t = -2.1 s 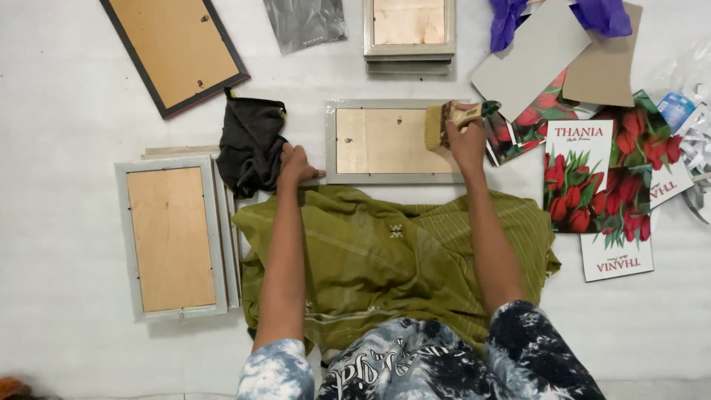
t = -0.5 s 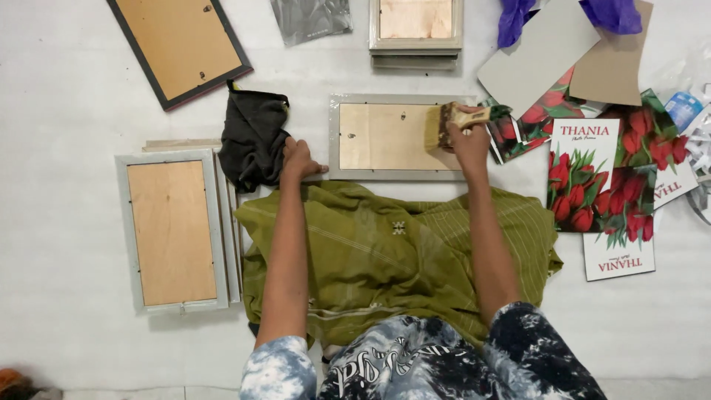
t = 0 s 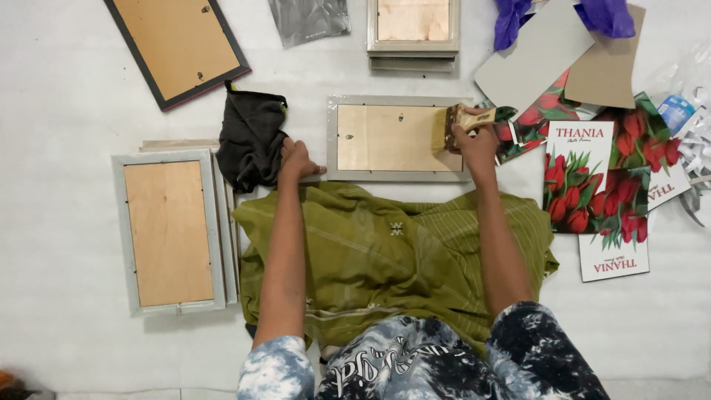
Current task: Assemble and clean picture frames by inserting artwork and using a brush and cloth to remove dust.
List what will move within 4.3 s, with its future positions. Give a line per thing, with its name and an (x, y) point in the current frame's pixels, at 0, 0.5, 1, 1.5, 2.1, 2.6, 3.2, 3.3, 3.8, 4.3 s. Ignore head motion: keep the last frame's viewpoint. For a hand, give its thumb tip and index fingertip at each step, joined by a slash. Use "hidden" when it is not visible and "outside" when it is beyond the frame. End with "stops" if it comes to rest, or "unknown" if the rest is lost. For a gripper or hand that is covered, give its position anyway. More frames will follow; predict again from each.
wide paintbrush with green-tipped wooden handle: (465, 122) (425, 119) (376, 121) (376, 123) (372, 124) (355, 128) (375, 133) (386, 133) (442, 135) (455, 139)
right hand: (449, 126)/(466, 119) (405, 122)/(421, 117) (354, 127)/(370, 109) (354, 127)/(376, 117) (358, 133)/(373, 126) (346, 135)/(351, 119) (363, 139)/(373, 131) (372, 139)/(383, 134) (432, 133)/(445, 123) (445, 137)/(459, 125)

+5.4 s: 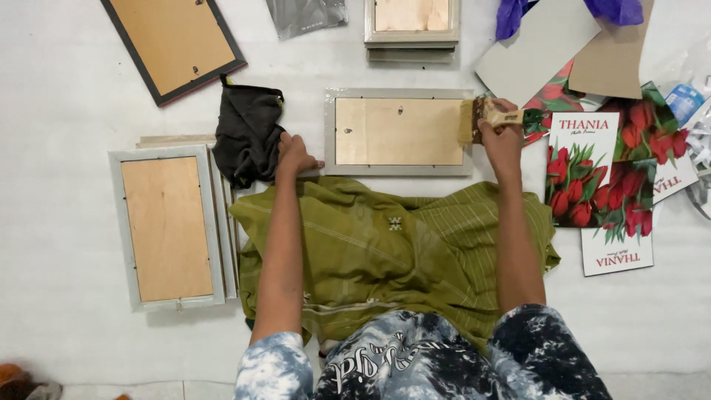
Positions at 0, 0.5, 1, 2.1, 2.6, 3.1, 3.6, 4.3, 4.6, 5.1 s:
wide paintbrush with green-tipped wooden handle: (492, 118) (479, 100) (469, 110) (480, 169) (450, 147) (395, 144) (479, 136) (399, 117) (486, 115) (396, 155)
right hand: (472, 122)/(493, 100) (469, 95)/(482, 69) (456, 109)/(469, 86) (466, 171)/(477, 162) (437, 153)/(440, 139) (383, 149)/(388, 128) (466, 136)/(478, 117) (384, 116)/(394, 107) (469, 114)/(480, 110) (391, 161)/(382, 145)

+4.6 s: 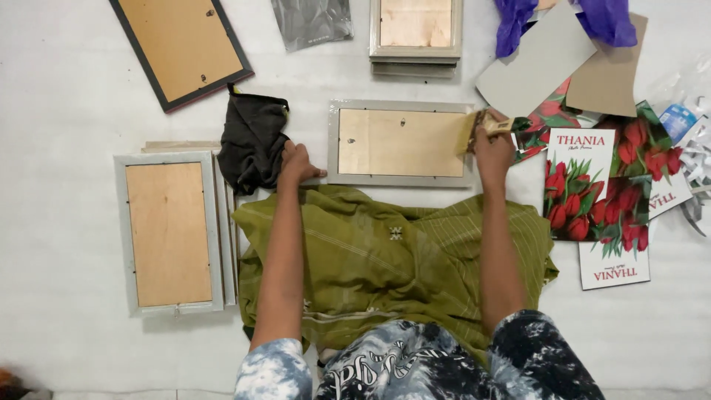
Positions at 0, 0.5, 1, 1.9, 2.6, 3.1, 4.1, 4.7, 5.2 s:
wide paintbrush with green-tipped wooden handle: (488, 129) (400, 165) (399, 124) (508, 147) (506, 149) (509, 159) stops
black cloth with yellow trim: (252, 140) (252, 140) (252, 140) (252, 140) (252, 140) (252, 140) (382, 104) (412, 125) (413, 130)
left hand: (325, 175)/(301, 155) (324, 175)/(301, 155) (325, 173)/(301, 154) (323, 170)/(300, 152) (321, 167)/(299, 147) (326, 160)/(309, 143) (392, 151)/(393, 123) (298, 120)/(291, 124) (296, 124)/(290, 129)
right hand: (472, 128)/(482, 125) (396, 172)/(387, 155) (403, 135)/(386, 127) (499, 149)/(511, 150) (489, 150)/(508, 146) (477, 162)/(500, 143) (476, 163)/(497, 142) (475, 164)/(497, 144) (423, 138)/(437, 106)

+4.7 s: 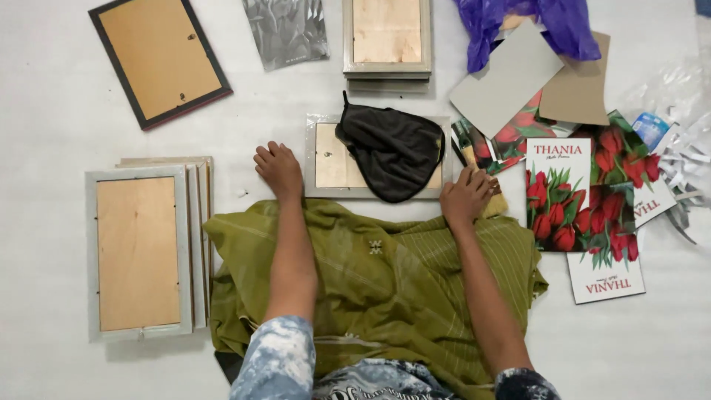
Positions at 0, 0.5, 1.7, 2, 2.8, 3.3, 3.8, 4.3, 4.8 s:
black cloth with yellow trim: (392, 151) (393, 156) (391, 168) (410, 171) (426, 159) (414, 177) (403, 183) (410, 165) (385, 144)
right hand: (453, 187)/(472, 167) (400, 161)/(411, 131) (397, 176)/(385, 156) (407, 186)/(400, 166) (439, 151)/(434, 139) (426, 174)/(419, 163) (404, 187)/(401, 172) (408, 165)/(410, 143) (381, 140)/(382, 117)

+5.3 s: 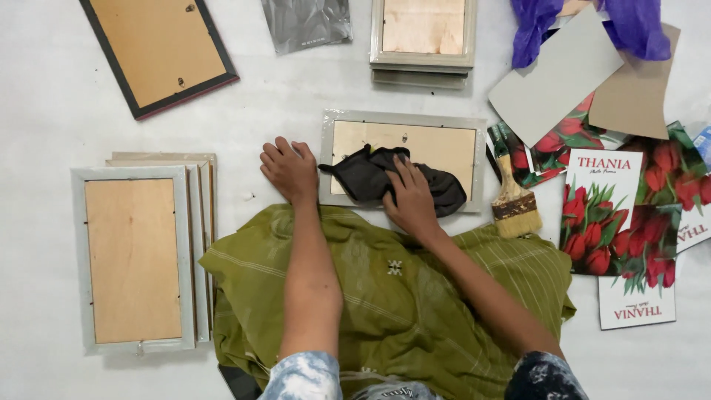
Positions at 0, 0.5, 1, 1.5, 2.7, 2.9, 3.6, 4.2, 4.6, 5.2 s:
black cloth with yellow trim: (394, 180) (357, 143) (382, 170) (387, 161) (426, 185) (408, 175) (439, 155) (455, 162) (479, 123) (433, 170)
right hand: (390, 190)/(387, 171) (337, 139)/(327, 118) (374, 190)/(361, 181) (383, 176)/(374, 164) (433, 180)/(426, 168) (439, 166)/(433, 155) (421, 173)/(424, 147) (465, 175)/(467, 155) (481, 137)/(490, 113) (425, 189)/(429, 170)

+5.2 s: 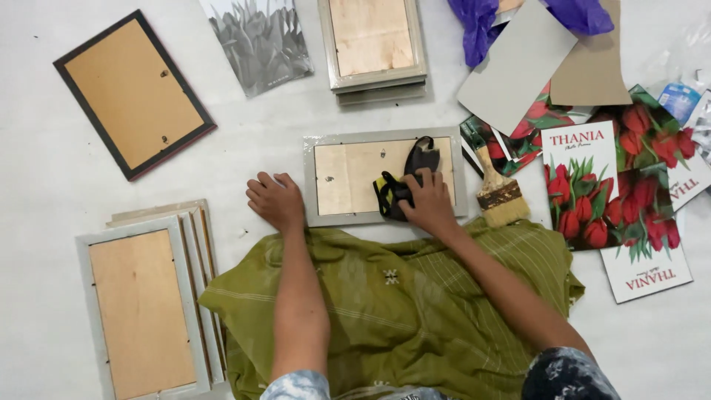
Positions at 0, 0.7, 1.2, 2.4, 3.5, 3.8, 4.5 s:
black cloth with yellow trim: (409, 181) (406, 180) (380, 193) (361, 192) (409, 163) (369, 184) (417, 183)
right hand: (406, 201)/(405, 182) (409, 192)/(409, 172) (394, 204)/(384, 187) (375, 207)/(362, 190) (405, 181)/(406, 161) (378, 201)/(368, 180) (435, 180)/(447, 158)

